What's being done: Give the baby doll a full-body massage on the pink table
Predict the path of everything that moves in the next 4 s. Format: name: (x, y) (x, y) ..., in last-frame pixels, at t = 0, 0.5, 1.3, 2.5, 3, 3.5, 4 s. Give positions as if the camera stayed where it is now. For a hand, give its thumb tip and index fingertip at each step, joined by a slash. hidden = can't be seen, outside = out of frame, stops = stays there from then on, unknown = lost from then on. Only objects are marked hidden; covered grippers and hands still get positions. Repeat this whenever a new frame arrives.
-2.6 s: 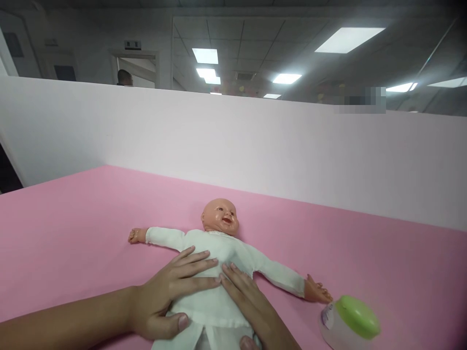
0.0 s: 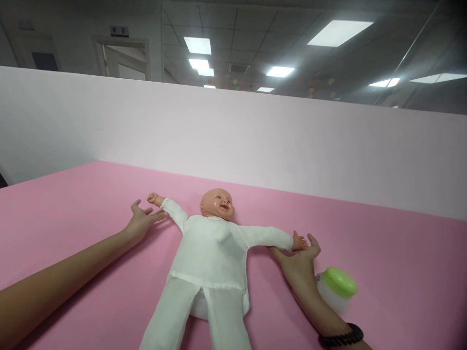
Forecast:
left hand: (166, 209)/(145, 197) (171, 212)/(168, 201) (170, 214)/(169, 205) (166, 210)/(170, 210) (178, 234)/(185, 218) (170, 214)/(168, 204) (175, 221)/(172, 206)
right hand: (268, 239)/(308, 235) (282, 236)/(328, 236) (274, 238)/(290, 228) (277, 238)/(287, 232) (249, 261)/(248, 237) (270, 241)/(281, 231) unknown

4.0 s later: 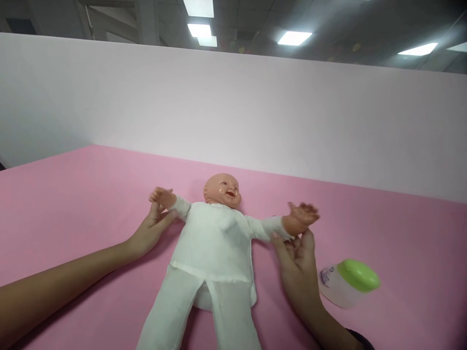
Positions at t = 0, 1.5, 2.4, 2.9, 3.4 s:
left hand: (175, 209)/(171, 192) (181, 216)/(182, 199) (182, 234)/(196, 227) (166, 199)/(167, 197) (182, 234)/(193, 225)

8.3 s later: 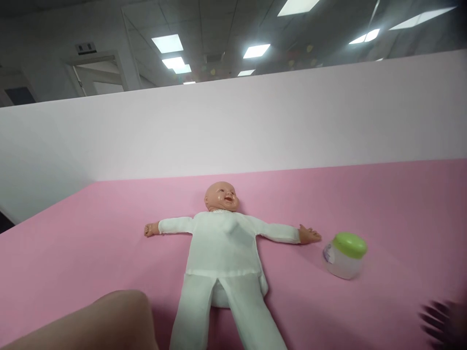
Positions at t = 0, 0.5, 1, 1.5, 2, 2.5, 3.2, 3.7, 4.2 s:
baby doll in white outfit: (223, 261) (223, 261) (220, 245) (222, 257) (222, 262) (224, 289) (232, 290) (230, 302) (230, 300)

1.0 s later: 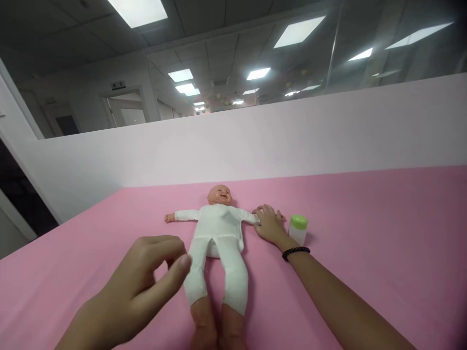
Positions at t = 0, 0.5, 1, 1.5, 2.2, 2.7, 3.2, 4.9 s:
baby doll in white outfit: (217, 229) (216, 231) (216, 230) (214, 236) (218, 237) (215, 239) (216, 240) hidden
left hand: (189, 262)/(173, 287) (208, 328)/(200, 335) (177, 315)/(173, 297) (169, 310)/(165, 290) (200, 229)/(196, 226) (170, 272)/(169, 262) (169, 310)/(168, 293) (173, 311)/(167, 323)
right hand: (258, 223)/(253, 215) (259, 220)/(277, 212) (264, 216)/(266, 204) unknown

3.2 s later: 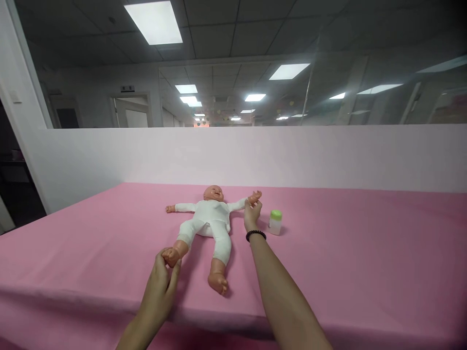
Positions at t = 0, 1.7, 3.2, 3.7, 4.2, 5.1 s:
left hand: (177, 256)/(174, 250) (182, 252)/(175, 263) (198, 199)/(197, 202) (190, 197)/(187, 192) (183, 221)/(190, 216) (190, 197)/(186, 192)

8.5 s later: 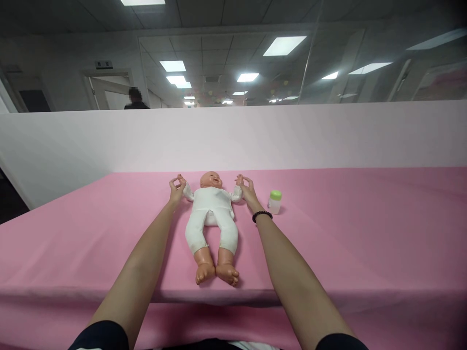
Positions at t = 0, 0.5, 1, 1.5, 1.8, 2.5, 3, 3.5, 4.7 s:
left hand: (185, 182)/(180, 178) (188, 209)/(191, 201) (189, 201)/(192, 194) (194, 185)/(194, 181) (198, 188)/(197, 183) (191, 184)/(183, 176) (190, 205)/(193, 195) (186, 211)/(192, 204) (185, 206)/(185, 192)
right hand: (239, 180)/(242, 177) (241, 209)/(237, 202) (238, 203)/(233, 192) (237, 183)/(234, 180) (235, 186)/(234, 185) (239, 183)/(245, 178) (242, 203)/(235, 193) (241, 217)/(234, 211) (248, 195)/(248, 187)

